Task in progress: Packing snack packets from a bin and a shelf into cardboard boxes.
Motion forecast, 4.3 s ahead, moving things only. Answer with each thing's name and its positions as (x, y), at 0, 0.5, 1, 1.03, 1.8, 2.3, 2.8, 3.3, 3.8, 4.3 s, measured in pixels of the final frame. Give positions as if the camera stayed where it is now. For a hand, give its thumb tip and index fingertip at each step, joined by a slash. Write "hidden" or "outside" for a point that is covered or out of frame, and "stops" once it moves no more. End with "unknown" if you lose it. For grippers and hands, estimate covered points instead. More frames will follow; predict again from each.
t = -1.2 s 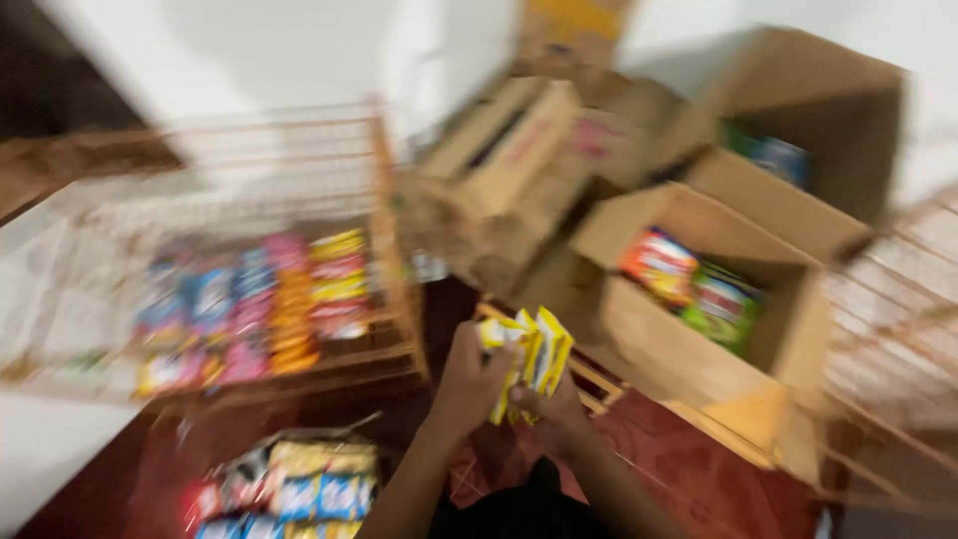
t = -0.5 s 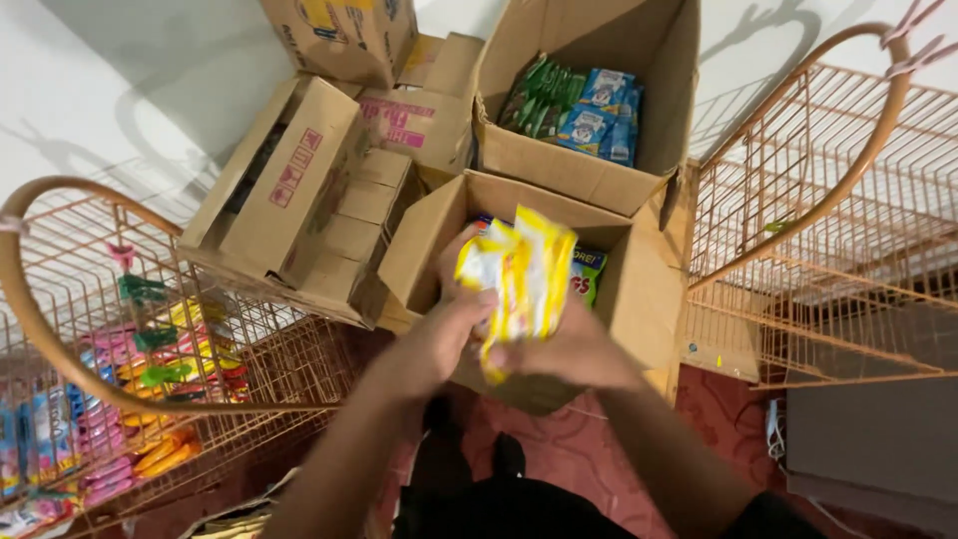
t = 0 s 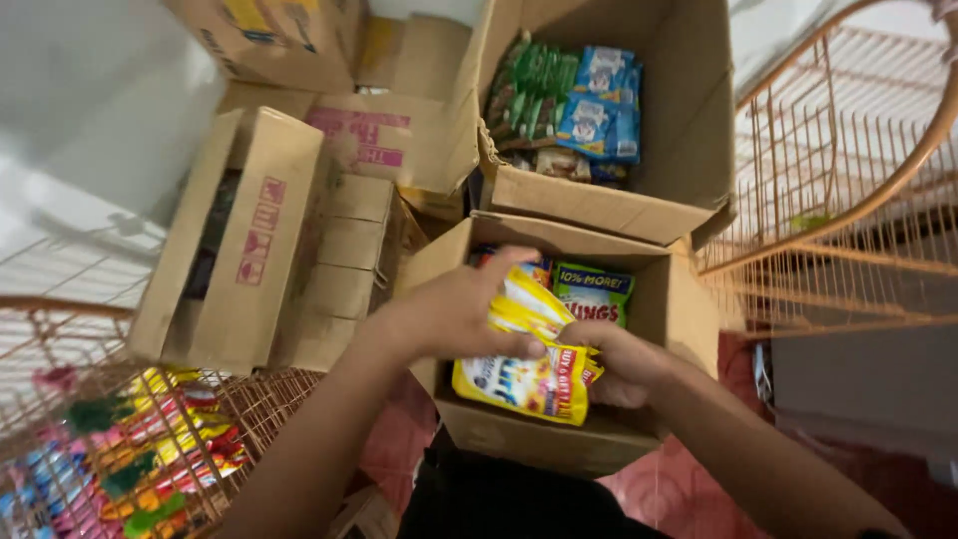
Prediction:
bunch of yellow Surf packets: (524, 359) (505, 336) (485, 340) (486, 338) (491, 325) (478, 345) (478, 345) (478, 345) (478, 345) hidden
left hand: (538, 355)/(529, 258) (520, 324)/(486, 311) (481, 312)/(485, 311) (484, 307)/(492, 306) (486, 302)/(503, 264) (511, 311)/(511, 307) (494, 353)/(490, 349) (505, 314)/(510, 290) (341, 513)/(332, 500) outside
right hand: (566, 351)/(524, 340) (509, 337)/(508, 340) (491, 339)/(517, 361) (490, 336)/(511, 360) (521, 299)/(533, 342) (559, 310)/(550, 307) (558, 297)/(554, 289) (512, 304)/(509, 280) (385, 517)/(377, 506) outside

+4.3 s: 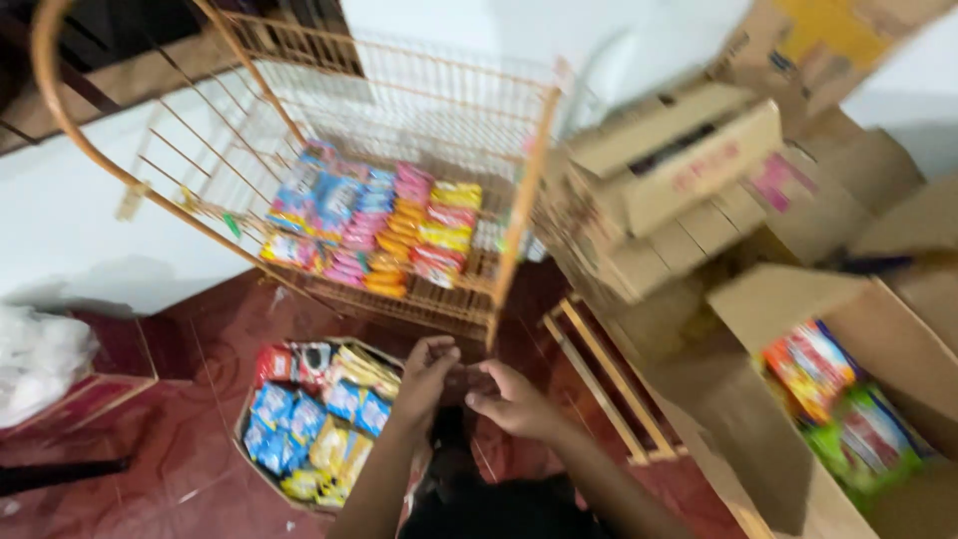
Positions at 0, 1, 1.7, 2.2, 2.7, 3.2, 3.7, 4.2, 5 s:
bunch of red Surf packets: (437, 266) (469, 281) (463, 325) (495, 320) (490, 317) (484, 310) (541, 332) (881, 363) (839, 372)
left hand: (454, 352)/(451, 340) (457, 266)/(446, 246) (456, 325)/(458, 307) (456, 304)/(453, 277) (467, 265)/(472, 248) (466, 263)/(469, 261) (537, 315)/(534, 313) (887, 370)/(886, 323) (809, 364)/(813, 377)
right hand: (467, 399)/(465, 374) (472, 294)/(488, 279) (478, 313)/(482, 309) (499, 314)/(509, 302) (496, 316)/(504, 308) (494, 304)/(498, 293) (558, 325)/(564, 313) (885, 374)/(892, 368) (921, 340)/(928, 342)

